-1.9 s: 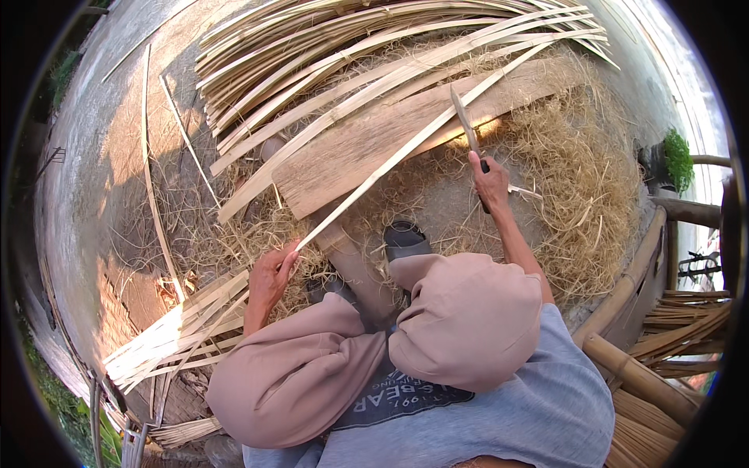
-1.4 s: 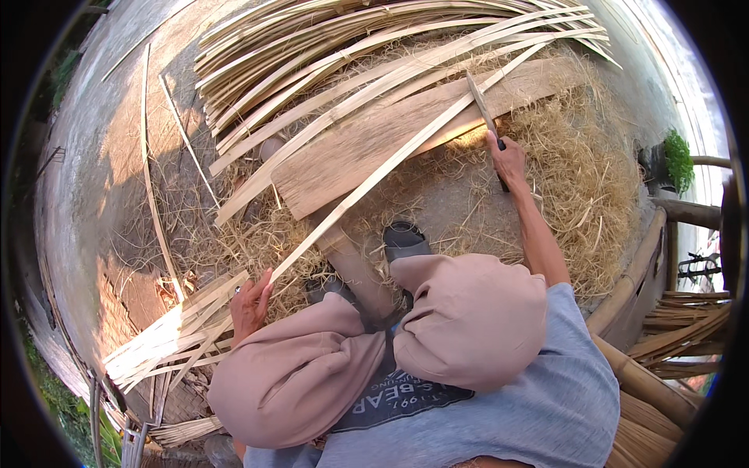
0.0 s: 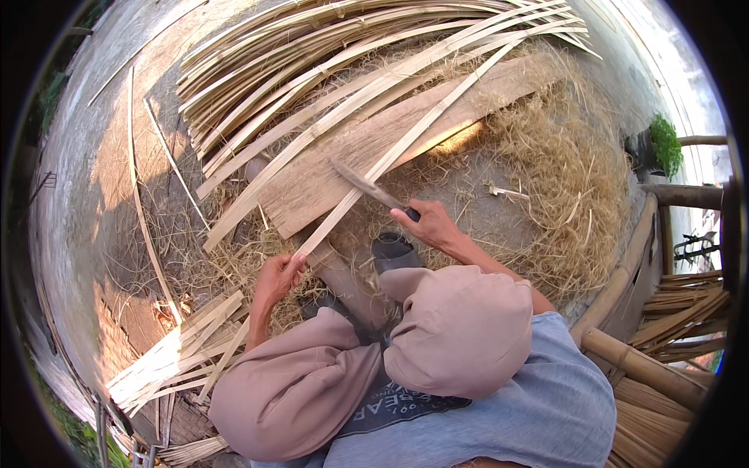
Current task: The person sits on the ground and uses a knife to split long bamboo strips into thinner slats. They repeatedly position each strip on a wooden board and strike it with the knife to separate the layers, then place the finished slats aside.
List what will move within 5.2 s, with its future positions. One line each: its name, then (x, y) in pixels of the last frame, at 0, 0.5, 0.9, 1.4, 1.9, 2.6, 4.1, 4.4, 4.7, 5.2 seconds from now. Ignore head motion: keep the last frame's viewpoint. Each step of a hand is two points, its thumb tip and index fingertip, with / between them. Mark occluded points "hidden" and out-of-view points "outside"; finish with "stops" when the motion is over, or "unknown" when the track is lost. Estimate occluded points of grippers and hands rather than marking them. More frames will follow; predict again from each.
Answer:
black-handled knife: (378, 194) (440, 155) (447, 142) (453, 140) (407, 168) (470, 129) (486, 113) (460, 122) (408, 175) (388, 219)
long pale bamboo strip: (357, 193) (361, 193) (361, 194) (352, 198) (358, 187) (341, 225) (350, 191) (322, 204) (298, 248) (323, 228)
left hand: (302, 256)/(299, 275) (306, 261)/(300, 274) (298, 271)/(293, 285) (299, 273)/(286, 248) (321, 234)/(317, 226) (282, 295)/(280, 289) (312, 243)/(297, 266) (274, 264)/(251, 293) (247, 328)/(238, 328) (314, 226)/(306, 254)
right hand: (394, 213)/(417, 223) (443, 178)/(456, 193) (453, 162)/(467, 178) (453, 155)/(460, 177) (415, 197)/(433, 205) (470, 140)/(484, 159) (482, 121)/(490, 144) (464, 137)/(478, 155) (416, 196)/(431, 211) (410, 226)/(427, 228)

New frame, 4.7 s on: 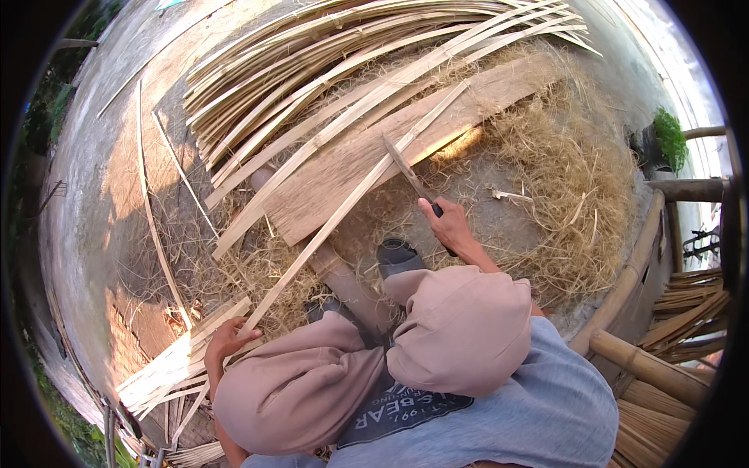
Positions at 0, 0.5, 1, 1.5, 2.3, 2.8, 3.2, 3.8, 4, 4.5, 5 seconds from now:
black-handled knife: (413, 180) (394, 224) (453, 148) (453, 144) (401, 212) (407, 210) (447, 160) (463, 139) (485, 135) (495, 136) (426, 173)
long pale bamboo strip: (308, 253) (331, 233) (315, 238) (319, 244) (328, 244) (330, 241) (330, 244) (325, 245) (324, 247) (325, 238) (330, 235)
left hand: (256, 329)/(248, 330) (322, 232)/(314, 258) (304, 241)/(295, 268) (303, 254)/(298, 282) (322, 256)/(311, 267) (328, 249)/(318, 262) (327, 251)/(316, 264) (321, 254)/(310, 268) (319, 253)/(309, 268) (318, 252)/(317, 258) (326, 247)/(322, 240)
right hand: (421, 201)/(436, 216) (415, 231)/(433, 232) (451, 176)/(465, 191) (462, 164)/(477, 179) (423, 213)/(445, 214) (433, 207)/(453, 211) (450, 189)/(468, 201) (466, 156)/(480, 173) (477, 149)/(487, 171) (491, 137)/(495, 161) (428, 188)/(443, 205)

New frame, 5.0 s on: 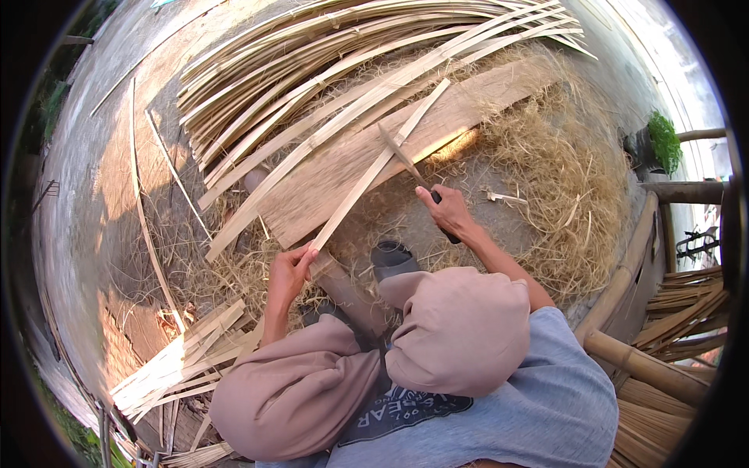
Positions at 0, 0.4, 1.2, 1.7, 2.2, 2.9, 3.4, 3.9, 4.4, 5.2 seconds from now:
black-handled knife: (415, 175) (391, 195) (424, 152) (449, 136) (488, 131) (434, 148) (358, 217) (443, 149) (388, 205) (457, 130)
long pale bamboo strip: (321, 240) (319, 241) (315, 242) (315, 247) (320, 248) (316, 246) (325, 227) (330, 224) stops
left hand: (316, 252)/(313, 245) (312, 254)/(311, 250) (301, 263)/(303, 268) (301, 266)/(300, 274) (310, 262)/(303, 272) (306, 262)/(303, 263) (316, 243)/(312, 260) (318, 238)/(314, 257) (317, 241)/(312, 259) (303, 259)/(297, 277)
right hand: (418, 190)/(434, 207) (413, 194)/(435, 201) (444, 154)/(463, 170) (452, 150)/(467, 170) (476, 138)/(489, 160) (442, 165)/(462, 178) (370, 233)/(395, 239) (445, 162)/(462, 186) (406, 221)/(430, 225) (460, 140)/(477, 157)

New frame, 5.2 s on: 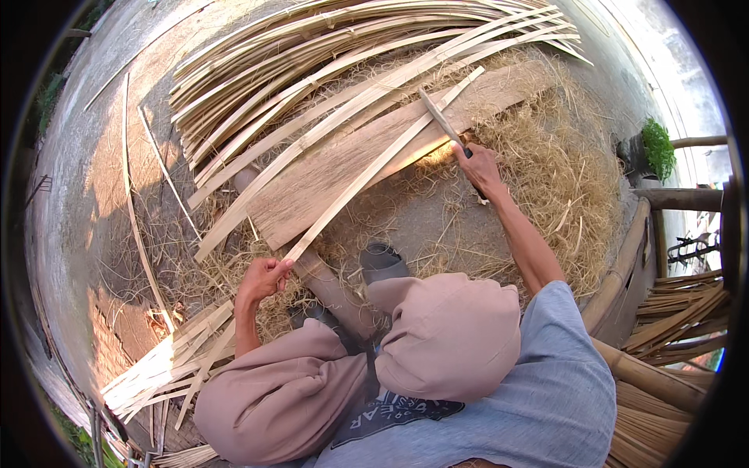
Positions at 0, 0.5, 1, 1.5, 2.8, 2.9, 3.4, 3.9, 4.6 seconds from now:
black-handled knife: (449, 133) (436, 141) (442, 144) (463, 128) (394, 199) (355, 239) (407, 162) (366, 214) (395, 174)
long pale bamboo strip: (322, 222) (316, 230) (317, 228) (317, 230) (311, 230) (308, 234) (307, 237) (326, 227) (317, 230)
left hand: (293, 261)/(287, 279) (276, 275)/(271, 292) (271, 281)/(266, 297) (266, 285)/(261, 302) (298, 249)/(294, 273) (298, 249)/(294, 271) (287, 277)/(273, 257) (317, 245)/(316, 229) (296, 255)/(298, 245)
right hand: (452, 144)/(468, 161) (444, 159)/(462, 175) (451, 161)/(471, 177) (479, 136)/(490, 158) (398, 207)/(396, 227) (380, 235)/(387, 249) (412, 185)/(425, 174) (391, 227)/(408, 222) (416, 195)/(426, 197)

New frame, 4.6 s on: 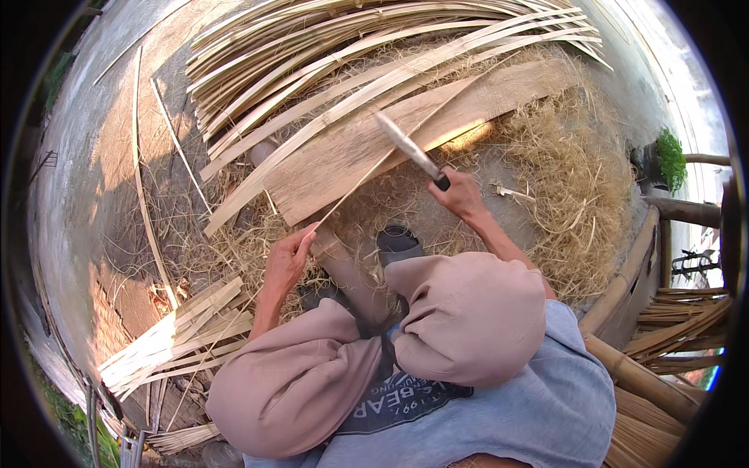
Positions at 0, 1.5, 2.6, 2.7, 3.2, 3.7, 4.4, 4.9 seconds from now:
black-handled knife: (418, 157) (368, 201) (394, 180) (363, 226) (497, 126) (510, 126) stops
long pale bamboo strip: (335, 208) (322, 218) (329, 213) (334, 211) (318, 230) (130, 317) (166, 355) (148, 391)
left hand: (311, 234)/(313, 223) (317, 236)/(308, 248) (315, 240)/(310, 222) (314, 241)/(311, 224) (276, 273)/(271, 254) (213, 238)/(208, 203) (254, 314)/(266, 309) (224, 295)/(233, 286)
right hand: (437, 180)/(446, 183) (394, 206)/(416, 207) (408, 198)/(421, 211) (391, 221)/(412, 223) (487, 134)/(487, 161) (435, 101)/(438, 71) (295, 236)/(287, 221) (282, 248)/(277, 230)

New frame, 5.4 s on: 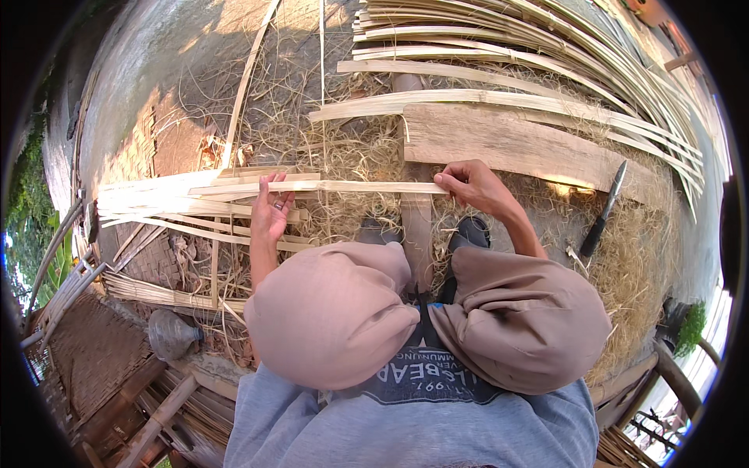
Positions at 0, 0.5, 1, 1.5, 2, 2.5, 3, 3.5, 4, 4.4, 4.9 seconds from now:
black-handled knife: (607, 207) (607, 207) (607, 207) (601, 203) (600, 203) (613, 227) (559, 177) (507, 189) (566, 174) (556, 170) (607, 204)
long pale bamboo strip: (275, 187) (268, 198) (194, 207) (213, 201) stops
long pale bamboo strip: (503, 99) (503, 99) (503, 99) (502, 99) (513, 114) (551, 123) (533, 171) (532, 170) (532, 168) (528, 162) (514, 168)
left hand: (263, 180)/(279, 181) (342, 203)/(360, 210) (304, 223)/(315, 223) (357, 114)/(352, 102) (365, 107)/(357, 100) (406, 143)/(407, 119) (438, 192)/(422, 184) (439, 187)/(415, 181) (418, 184)/(391, 192) (362, 179)/(338, 192) (286, 197)/(268, 211)
right hand: (431, 178)/(441, 194) (416, 187)/(424, 198) (440, 186)/(438, 190) (584, 224)/(596, 226) (583, 225)/(594, 228) (592, 241)/(600, 246) (549, 195)/(545, 210) (508, 215)/(516, 229) (550, 199)/(546, 221) (557, 195)/(555, 216) (588, 204)/(577, 223)

